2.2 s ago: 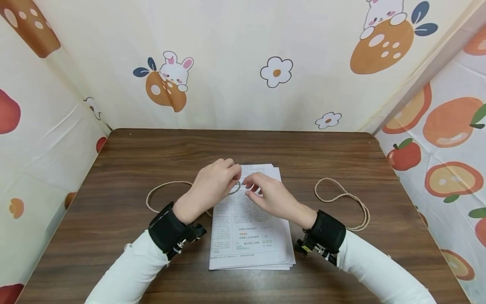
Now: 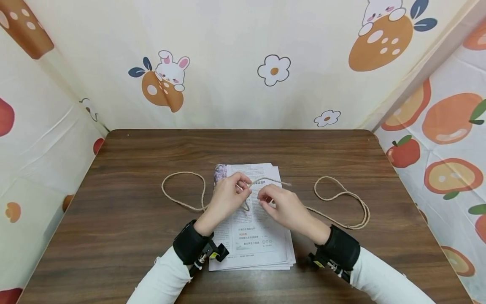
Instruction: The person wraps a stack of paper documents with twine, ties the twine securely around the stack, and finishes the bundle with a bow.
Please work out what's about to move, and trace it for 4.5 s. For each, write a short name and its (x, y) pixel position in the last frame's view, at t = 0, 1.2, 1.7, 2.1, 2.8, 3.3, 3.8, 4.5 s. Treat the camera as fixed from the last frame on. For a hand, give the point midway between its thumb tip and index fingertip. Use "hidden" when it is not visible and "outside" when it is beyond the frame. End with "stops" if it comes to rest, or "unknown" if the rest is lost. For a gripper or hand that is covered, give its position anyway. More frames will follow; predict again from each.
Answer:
beige jute twine: (258, 180) (262, 187) (261, 187) (259, 187) (258, 186) (259, 182) (262, 175) (280, 159)
left hand: (249, 188) (244, 194) (244, 194) (243, 194) (243, 193) (245, 189) (252, 182) (270, 167)
right hand: (261, 202) (343, 208) (357, 225) (356, 228) (359, 222) (336, 208) (303, 204) (288, 187)

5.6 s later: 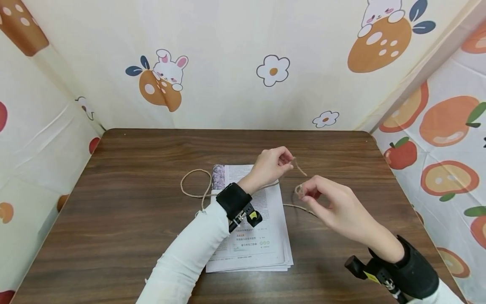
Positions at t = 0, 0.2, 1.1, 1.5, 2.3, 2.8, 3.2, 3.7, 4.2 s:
beige jute twine: (275, 184) (273, 187) (249, 180) (249, 180) (253, 198) (246, 185) stops
left hand: (293, 164) (289, 167) (293, 201) (290, 202) (247, 190) (214, 171) (188, 153) (179, 153) (182, 160)
right hand: (304, 200) (303, 198) (291, 191) (287, 192) (299, 181) (302, 178) (302, 177) (300, 180) (294, 184)

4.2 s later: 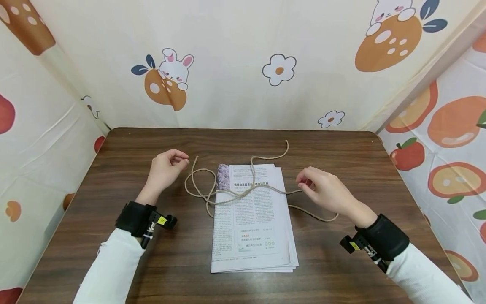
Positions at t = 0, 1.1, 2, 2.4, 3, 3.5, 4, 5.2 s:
left hand: (187, 160) (229, 203) (227, 167) (230, 176) (231, 184) (231, 185) (231, 192) (232, 186)
right hand: (300, 185) (265, 197) (256, 203) (257, 205) (255, 207) (256, 205) (253, 205) (247, 215)

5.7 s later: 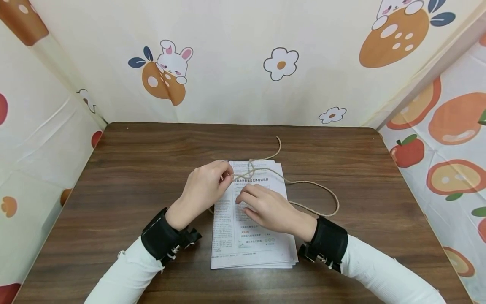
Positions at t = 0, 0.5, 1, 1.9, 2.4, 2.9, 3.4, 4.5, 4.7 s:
beige jute twine: (251, 173) (250, 174) (249, 174) (252, 179) (254, 183) (258, 191) (256, 196) (252, 197) (252, 198)
left hand: (229, 176) (226, 173) (226, 173) (223, 172) (224, 175) (229, 183) (246, 209) stops
right hand: (241, 208) (232, 198) (232, 197) (258, 211) (263, 220) (263, 228) (258, 234) (259, 217) (262, 202)

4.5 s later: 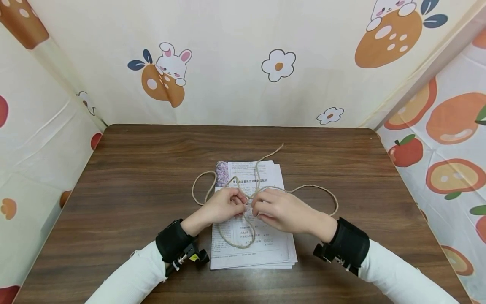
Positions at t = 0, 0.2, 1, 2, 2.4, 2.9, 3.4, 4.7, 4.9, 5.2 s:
left hand: (245, 208) (244, 208) (241, 206) (229, 201) (219, 197) (203, 192) (180, 184) (178, 184) (203, 186) (226, 188)
right hand: (258, 217) (260, 202) (260, 193) (263, 192) (271, 190) (290, 185) (308, 184) (306, 185) (294, 186) (287, 186)

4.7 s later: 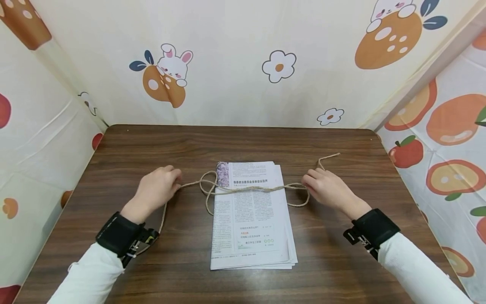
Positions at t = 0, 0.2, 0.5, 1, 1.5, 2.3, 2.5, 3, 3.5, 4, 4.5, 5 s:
left hand: (179, 185) (204, 187) (227, 189) (227, 190) (208, 191) (182, 198) (184, 199) (213, 194) (227, 193) (210, 193) (202, 198) (209, 199)
right hand: (306, 186) (294, 187) (288, 187) (287, 185) (311, 179) (340, 184) (339, 186) (310, 187) (295, 191) (308, 189) (325, 188) (319, 188)

